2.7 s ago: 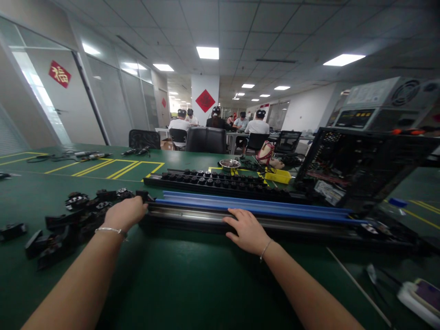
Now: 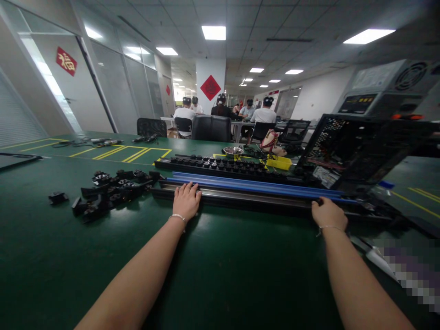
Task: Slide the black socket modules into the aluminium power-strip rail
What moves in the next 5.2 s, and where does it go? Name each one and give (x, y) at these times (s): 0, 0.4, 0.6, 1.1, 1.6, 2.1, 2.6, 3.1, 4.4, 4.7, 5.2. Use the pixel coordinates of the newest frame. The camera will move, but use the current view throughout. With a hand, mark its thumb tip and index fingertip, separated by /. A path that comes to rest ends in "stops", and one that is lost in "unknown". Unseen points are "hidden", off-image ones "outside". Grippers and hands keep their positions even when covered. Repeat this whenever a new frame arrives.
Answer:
black socket module: (320, 202) (309, 201) (307, 201) (301, 198) (296, 198) (293, 196) (292, 198) (287, 197) (275, 195) stops
left hand: (200, 193)/(198, 185) (200, 194)/(198, 188) (200, 194)/(199, 191) (211, 198)/(212, 196) (210, 200)/(212, 196) (210, 201)/(212, 196) (225, 216)/(226, 198) (224, 217)/(226, 198) (221, 213)/(226, 196) stops
right hand: (313, 202)/(319, 200) (304, 201)/(311, 200) (302, 201)/(308, 199) (296, 201)/(302, 200) (290, 201)/(297, 201) (287, 200)/(293, 200) (288, 202)/(294, 199) (283, 201)/(288, 197) (270, 200)/(274, 197) stops

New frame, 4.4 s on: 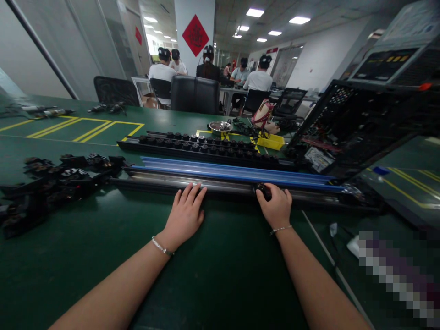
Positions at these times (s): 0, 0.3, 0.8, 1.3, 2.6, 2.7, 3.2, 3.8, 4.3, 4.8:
black socket module: (265, 192) (265, 191) (264, 191) (256, 190) (242, 189) (242, 189) stops
right hand: (258, 191)/(263, 186) (258, 191)/(263, 186) (258, 191)/(262, 186) (254, 192)/(257, 187) (247, 200)/(246, 186) stops

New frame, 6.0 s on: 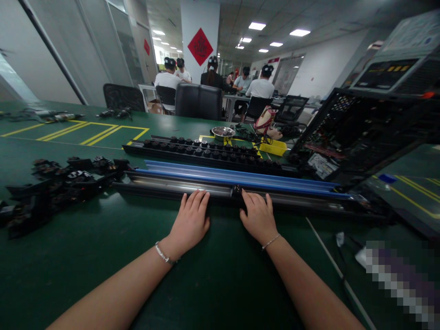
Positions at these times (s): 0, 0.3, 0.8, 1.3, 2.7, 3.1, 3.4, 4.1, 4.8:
black socket module: (236, 192) (236, 192) (228, 191) (229, 191) (219, 190) (215, 189) (211, 188) (210, 189) (204, 187)
right hand: (243, 208)/(241, 191) (243, 208)/(241, 191) (239, 207)/(234, 189) (237, 206)/(233, 190) (227, 212)/(222, 194) (224, 213)/(219, 195) (223, 212)/(217, 194) (228, 210)/(219, 191) (225, 210)/(219, 195)

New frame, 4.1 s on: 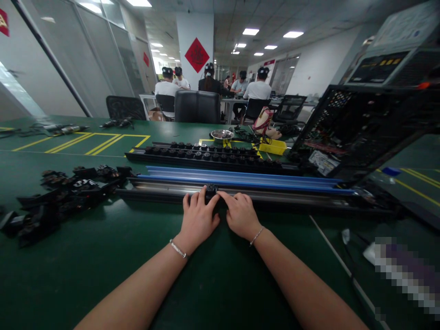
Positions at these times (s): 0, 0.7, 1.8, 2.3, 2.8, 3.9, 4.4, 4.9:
black socket module: (210, 191) (204, 189) (193, 188) (190, 188) (185, 187) (172, 188) (166, 187) (160, 187)
left hand: (215, 214)/(219, 195) (208, 209)/(211, 194) (202, 207)/(199, 192) (200, 208)/(196, 192) (196, 207)/(190, 192) (186, 203)/(176, 194) (181, 202)/(171, 194) (175, 203)/(165, 192)

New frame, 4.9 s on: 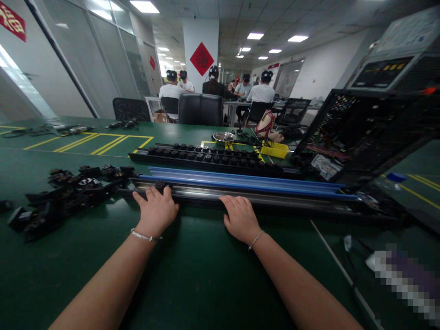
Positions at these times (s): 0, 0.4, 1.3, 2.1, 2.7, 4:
black socket module: (161, 187) (154, 187) (140, 184) (135, 183) (132, 183) (123, 183)
left hand: (175, 204)/(166, 193) (168, 201)/(158, 191) (151, 192)/(152, 188) (147, 184)/(135, 187) (142, 184)/(130, 188) (133, 184)/(120, 187)

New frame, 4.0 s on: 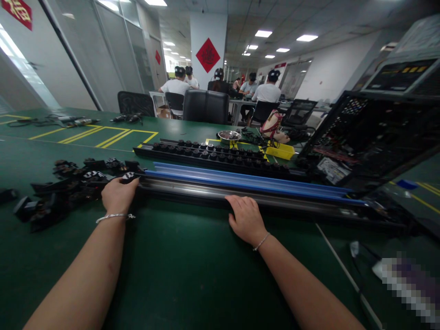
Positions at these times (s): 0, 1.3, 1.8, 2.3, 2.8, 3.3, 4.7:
black socket module: (128, 178) (105, 193) (101, 194) stops
black socket module: (377, 207) (377, 207) (379, 204) (377, 207) (375, 211) (369, 213) (361, 212)
left hand: (138, 179)/(125, 181) (117, 193)/(97, 186) (188, 212)/(189, 191) stops
right hand: (231, 213)/(226, 198) (236, 212)/(229, 196) (367, 205)/(393, 207) (364, 211)/(377, 214) (360, 212)/(374, 215) (356, 211)/(369, 214) (345, 209)/(357, 213)

